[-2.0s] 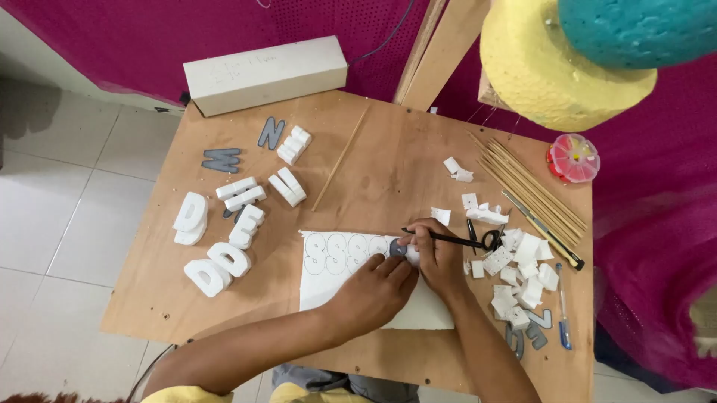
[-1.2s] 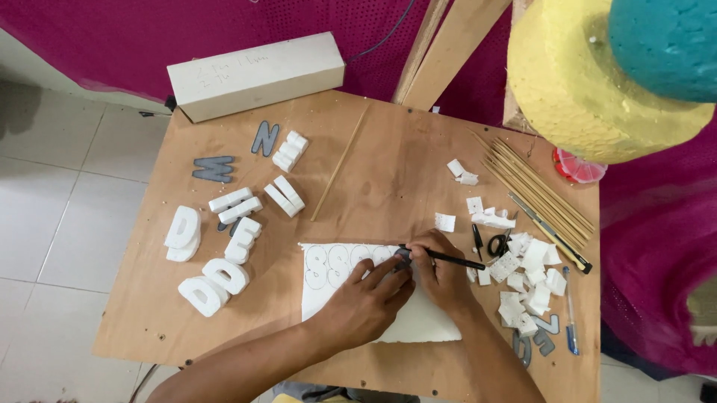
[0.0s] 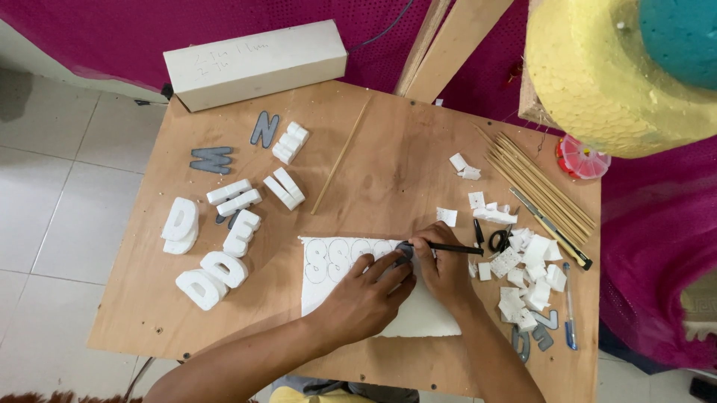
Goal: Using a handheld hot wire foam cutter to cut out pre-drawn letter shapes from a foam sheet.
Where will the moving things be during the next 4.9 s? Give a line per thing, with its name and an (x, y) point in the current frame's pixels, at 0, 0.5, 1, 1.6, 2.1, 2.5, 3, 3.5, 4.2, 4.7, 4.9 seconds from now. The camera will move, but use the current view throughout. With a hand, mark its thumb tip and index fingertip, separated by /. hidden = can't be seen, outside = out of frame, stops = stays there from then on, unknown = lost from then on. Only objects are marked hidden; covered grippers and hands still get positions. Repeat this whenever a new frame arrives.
black pen: (444, 246) (455, 240) (449, 242) (454, 241) (454, 244) (450, 246) (453, 245) (472, 241) (477, 254) (481, 254) (486, 262)
gray S-shaped letter template: (403, 257) (404, 261) (404, 261) (404, 256) (405, 255) (405, 254) (405, 254) (404, 257) (384, 280) (380, 281) (377, 280)
left hand: (387, 284)/(409, 274) (391, 287)/(409, 276) (391, 286)/(408, 276) (397, 287)/(410, 264) (396, 287)/(408, 265) (398, 284)/(409, 263) (396, 283)/(408, 263) (399, 290)/(407, 269) (382, 302)/(391, 259) (377, 306)/(384, 262) (376, 306)/(383, 260)
right hand: (418, 239)/(412, 245) (432, 231)/(421, 239) (422, 235)/(416, 241) (430, 232)/(420, 240) (428, 236)/(420, 240) (424, 238)/(418, 243) (426, 236)/(420, 243) (450, 232)/(435, 243) (458, 236)/(441, 236) (458, 239)/(441, 238) (461, 246)/(445, 237)

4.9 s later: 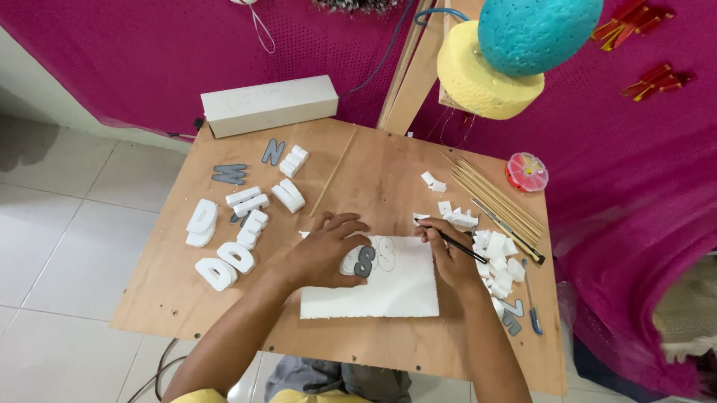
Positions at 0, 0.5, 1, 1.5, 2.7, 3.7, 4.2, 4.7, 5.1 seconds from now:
black pen: (450, 241) (448, 255) (431, 267) (435, 262) stops
gray S-shaped letter template: (364, 262) (400, 260) (401, 260) (405, 252) stops
left hand: (364, 283)/(369, 246) (401, 281)/(402, 238) (393, 277)/(401, 240) (388, 268)/(398, 243) (387, 260)/(402, 254) (387, 266)/(401, 260) (390, 267)/(401, 261) (394, 264)/(407, 245) (400, 263)/(409, 240)
right hand: (430, 229)/(417, 225) (424, 241)/(419, 231) (398, 281)/(408, 249) (404, 275)/(411, 243) (406, 271)/(412, 245) stops

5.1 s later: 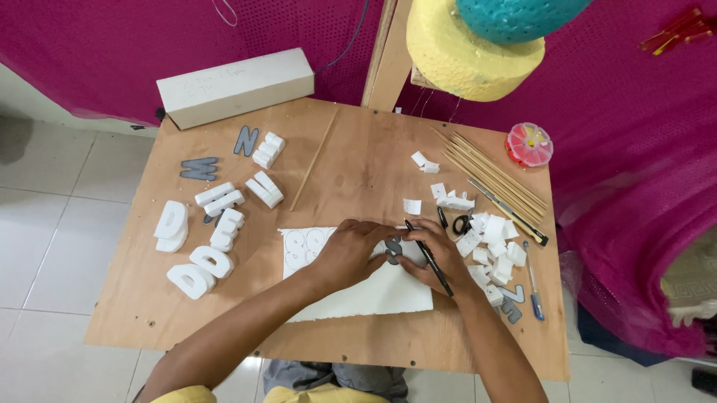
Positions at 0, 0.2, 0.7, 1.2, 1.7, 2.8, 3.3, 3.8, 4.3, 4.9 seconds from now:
black pen: (428, 257) (429, 257) (429, 254) (429, 256) (429, 256) (428, 246) (440, 245) (439, 248) (438, 248) (425, 246)
right hand: (399, 258)/(404, 239) (399, 258)/(404, 239) (399, 258)/(405, 236) (398, 258)/(405, 237) (399, 257)/(404, 238) (403, 244)/(398, 247) (411, 245)/(406, 244) (412, 245)/(406, 245) (412, 245)/(406, 246) (399, 245)/(396, 248)

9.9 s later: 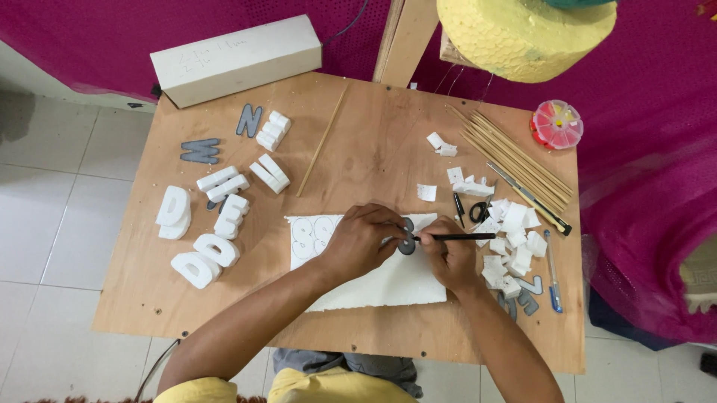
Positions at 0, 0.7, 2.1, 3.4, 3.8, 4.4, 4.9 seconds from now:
black pen: (454, 236) (444, 224) (441, 224) (451, 235) (455, 232) stops
right hand: (422, 233)/(416, 236) (417, 221)/(413, 227) (416, 222)/(413, 228) (425, 221)/(417, 217) stops

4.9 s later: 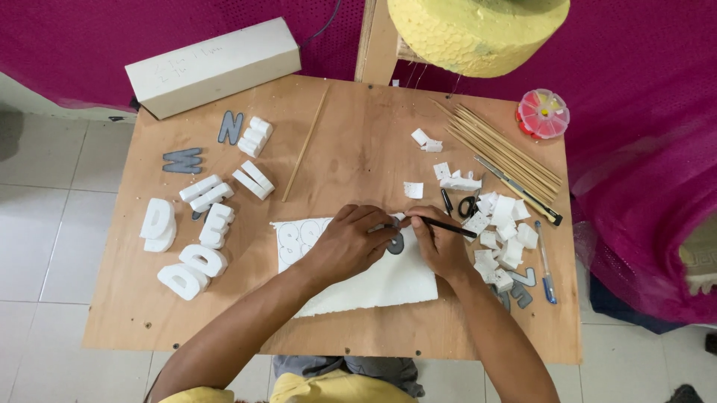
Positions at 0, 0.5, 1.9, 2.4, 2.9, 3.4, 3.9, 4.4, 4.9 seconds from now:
right hand: (412, 216)/(402, 213) (412, 208)/(403, 210) (407, 214)/(401, 215) (408, 218)/(403, 219) (409, 221)/(404, 223) (409, 224)/(404, 226) (406, 228)/(401, 231) stops

